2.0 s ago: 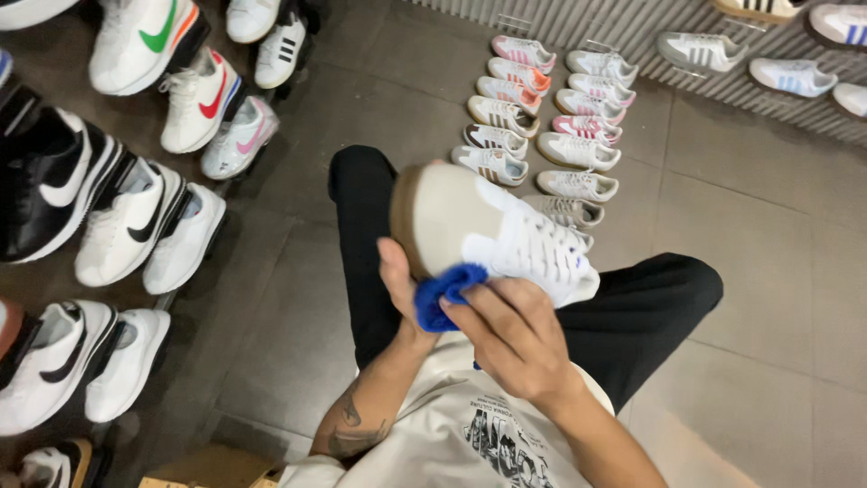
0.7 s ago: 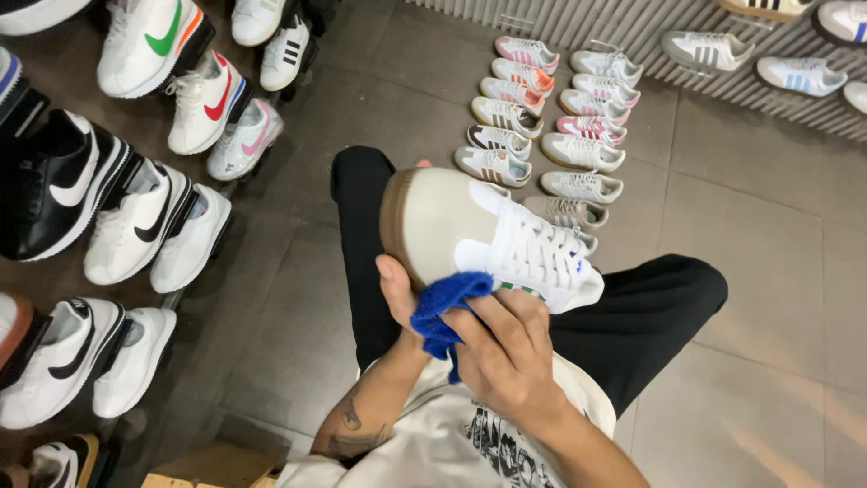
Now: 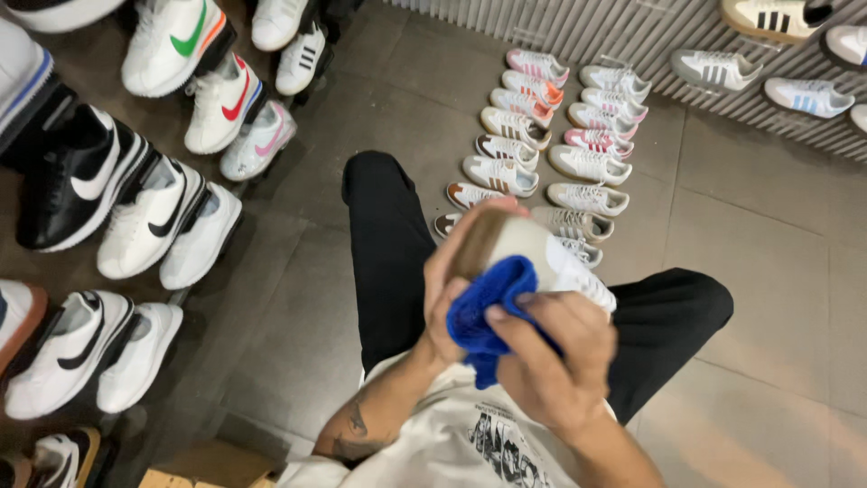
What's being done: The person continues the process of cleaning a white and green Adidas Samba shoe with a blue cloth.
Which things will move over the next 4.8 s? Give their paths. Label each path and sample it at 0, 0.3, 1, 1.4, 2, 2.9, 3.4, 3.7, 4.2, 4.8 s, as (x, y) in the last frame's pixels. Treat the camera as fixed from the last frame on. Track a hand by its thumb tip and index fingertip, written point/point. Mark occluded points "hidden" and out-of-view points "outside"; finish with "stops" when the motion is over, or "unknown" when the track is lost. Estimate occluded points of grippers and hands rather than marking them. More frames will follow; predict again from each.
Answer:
white and green Adidas Samba shoe: (542, 258) (512, 260) (547, 263) (549, 257) (526, 252) (520, 245) (523, 244) (504, 237) (515, 243) (610, 254)
blue cloth: (488, 309) (466, 322) (472, 312) (475, 302) (477, 331) (474, 319) (520, 331) (474, 352) (514, 339) (632, 360)
left hand: (462, 294)/(510, 210) (416, 287)/(476, 209) (427, 313)/(492, 221) (424, 311)/(484, 218) (447, 302)/(486, 214) (428, 306)/(448, 210) (461, 354)/(469, 240) (401, 320)/(420, 217) (314, 269)/(366, 200) (470, 291)/(542, 252)
right hand: (519, 331)/(502, 316) (478, 346)/(475, 326) (474, 348)/(469, 322) (490, 317)/(497, 294) (482, 330)/(492, 321) (482, 335)/(484, 316) (538, 289)/(549, 284) (479, 337)/(487, 324) (536, 299)/(530, 302) (680, 294)/(656, 272)

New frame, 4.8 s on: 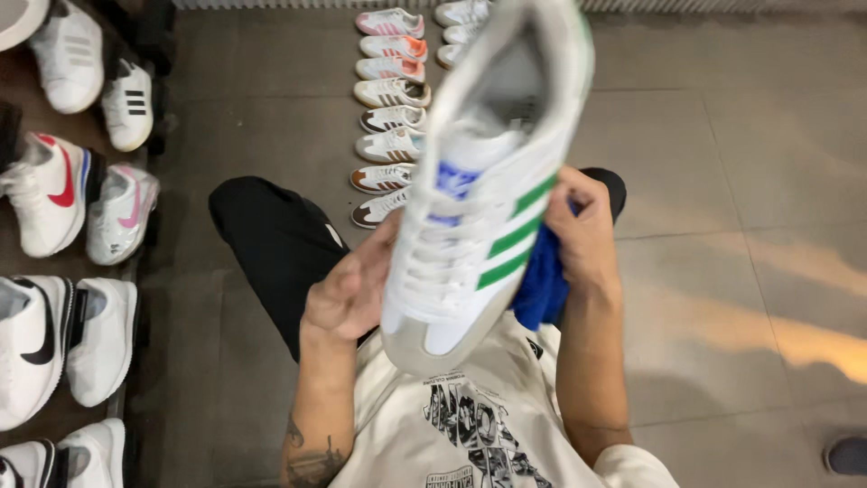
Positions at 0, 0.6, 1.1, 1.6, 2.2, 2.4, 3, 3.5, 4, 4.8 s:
white and green Adidas Samba shoe: (481, 190) (379, 156) (344, 149) (328, 162) (322, 164) (339, 169) (342, 170) (338, 164) (348, 162) (347, 158)
blue cloth: (540, 278) (460, 257) (423, 293) (425, 274) (416, 305) (445, 284) (457, 293) (406, 319) (450, 250) (418, 305)
left hand: (357, 283)/(421, 212) (325, 232)/(366, 187) (285, 206)/(343, 169) (275, 242)/(309, 180) (269, 245)/(302, 183) (284, 249)/(323, 188) (287, 256)/(323, 194) (287, 245)/(323, 190) (293, 242)/(339, 186) (296, 235)/(339, 188)
right hand: (555, 201)/(534, 187) (441, 254)/(462, 208) (415, 292)/(417, 273) (403, 256)/(412, 241) (405, 300)/(418, 286) (416, 260)/(443, 258) (418, 256)/(441, 255) (396, 318)/(397, 296) (421, 247)/(436, 236) (401, 303)/(415, 296)

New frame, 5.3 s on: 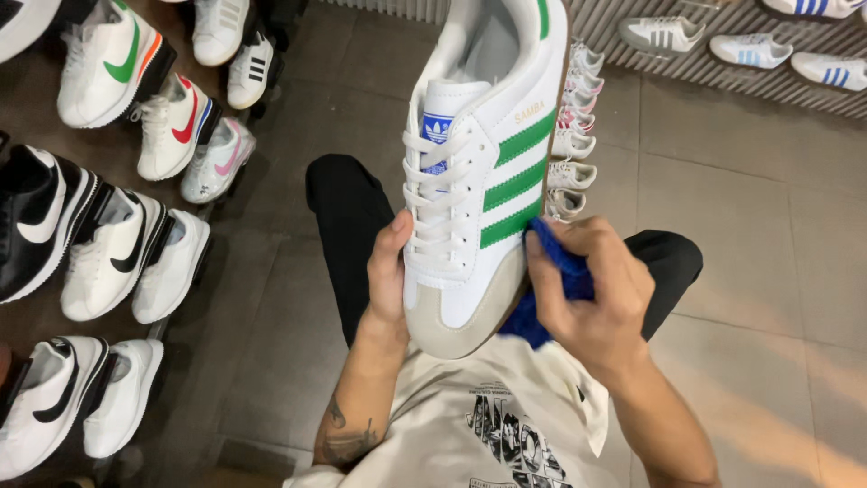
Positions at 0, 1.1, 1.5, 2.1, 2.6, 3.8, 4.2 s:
white and green Adidas Samba shoe: (474, 165) (404, 205) (410, 193) (418, 167) (413, 157) (402, 156) (399, 177)
blue cloth: (553, 278) (534, 294) (502, 306) (519, 318) (489, 311) (475, 314) (468, 321)
left hand: (404, 219)/(454, 187) (476, 222)/(492, 260) (386, 211)/(477, 190) (375, 177)/(470, 150) (379, 177)/(418, 148) (351, 191)/(434, 152) (373, 203)/(457, 165)
right hand: (527, 260)/(548, 254) (497, 260)/(511, 253) (489, 305)/(490, 286) (491, 294)/(498, 280) (487, 279)/(494, 256) (485, 336)/(472, 320) (474, 338)/(460, 323)

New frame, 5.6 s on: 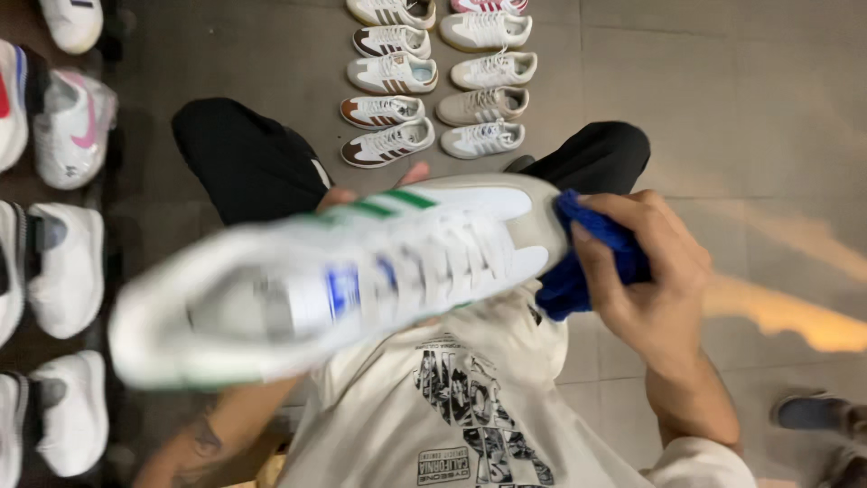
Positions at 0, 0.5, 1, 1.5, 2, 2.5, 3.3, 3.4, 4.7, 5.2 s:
white and green Adidas Samba shoe: (359, 278) (380, 337) (383, 342) (309, 282) (281, 255) (312, 272) (335, 287) (338, 286) (347, 297) (145, 93)
blue cloth: (589, 258) (512, 283) (548, 263) (602, 191) (465, 258) (457, 310) (528, 268) (476, 302) (539, 291) (450, 350)
left hand: (349, 206)/(417, 180) (307, 311)/(341, 223) (292, 342)/(342, 239) (368, 359)/(321, 215) (358, 295)/(342, 217) (412, 302)/(380, 228) (431, 314)/(386, 206) (424, 300)/(323, 211) (284, 217)/(335, 151) (222, 228)/(230, 129)
right hand: (585, 233)/(585, 212) (514, 280)/(512, 257) (531, 239)/(541, 214) (621, 172)/(653, 167) (470, 291)/(482, 268) (467, 260)/(495, 235) (548, 198)/(558, 200) (472, 283)/(479, 281) (564, 212)/(568, 205) (433, 310)/(433, 284)

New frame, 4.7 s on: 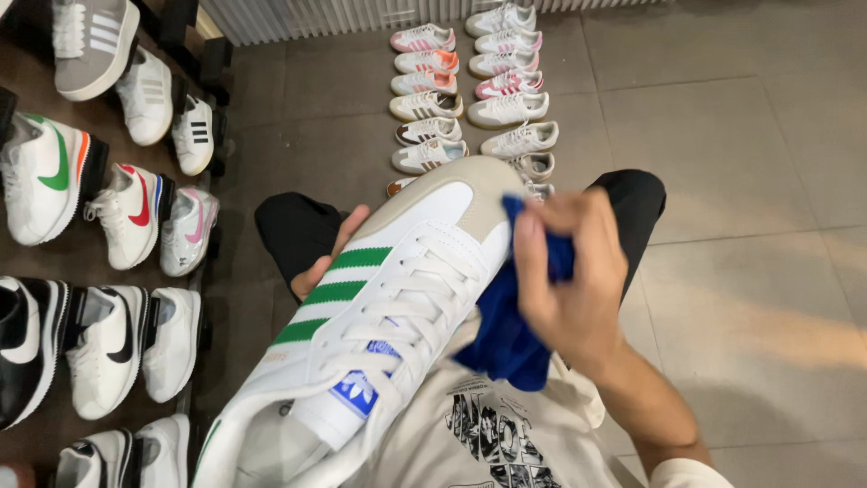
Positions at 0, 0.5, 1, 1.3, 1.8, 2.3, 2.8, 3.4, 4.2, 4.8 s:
white and green Adidas Samba shoe: (373, 332) (233, 186) (339, 158) (315, 173) (370, 137) (324, 163) (299, 177) (319, 154) (315, 218) (360, 255)
blue cloth: (515, 305) (441, 354) (431, 365) (416, 297) (439, 187) (441, 225) (413, 284) (379, 343) (420, 267) (456, 276)
left hand: (323, 267)/(362, 216) (277, 275)/(286, 205) (301, 196)/(368, 155) (280, 200)/(355, 151) (340, 163)/(390, 135) (307, 195)/(363, 146) (270, 199)/(310, 171) (284, 229)/(298, 171) (398, 261)/(406, 227) (433, 282)/(442, 219)
right hand: (526, 239)/(530, 234) (425, 321)/(426, 302) (419, 314)/(413, 305) (423, 246)/(425, 236) (435, 178)/(446, 178) (435, 212)/(443, 212) (399, 268)/(401, 253) (384, 306)/(388, 293) (422, 228)/(417, 207) (454, 199)/(464, 199)

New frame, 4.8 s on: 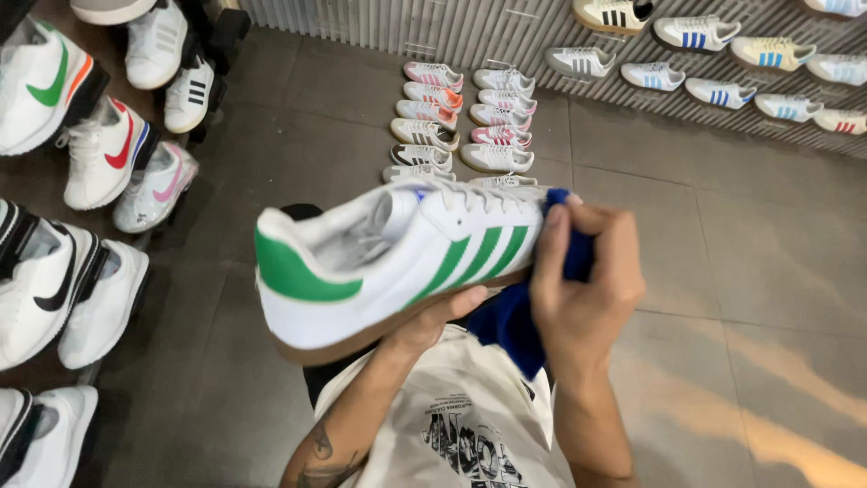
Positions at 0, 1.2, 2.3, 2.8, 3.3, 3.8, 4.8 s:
white and green Adidas Samba shoe: (413, 260) (395, 270) (402, 261) (422, 260) (435, 244) (436, 250) (429, 238)
blue cloth: (539, 296) (491, 319) (517, 311) (495, 312) (466, 328) (501, 293) (471, 309)
left hand: (480, 299)/(495, 245) (467, 235)/(437, 177) (449, 282)/(394, 208) (449, 270)/(451, 211) (470, 295)/(479, 257) (480, 296)/(468, 226) (468, 284)/(464, 239)
right hand: (557, 231)/(561, 233) (519, 268)/(523, 277) (540, 237)/(544, 255) (517, 254)/(524, 257) (483, 276)/(496, 273) (521, 246)/(529, 236) (482, 243)/(491, 247)

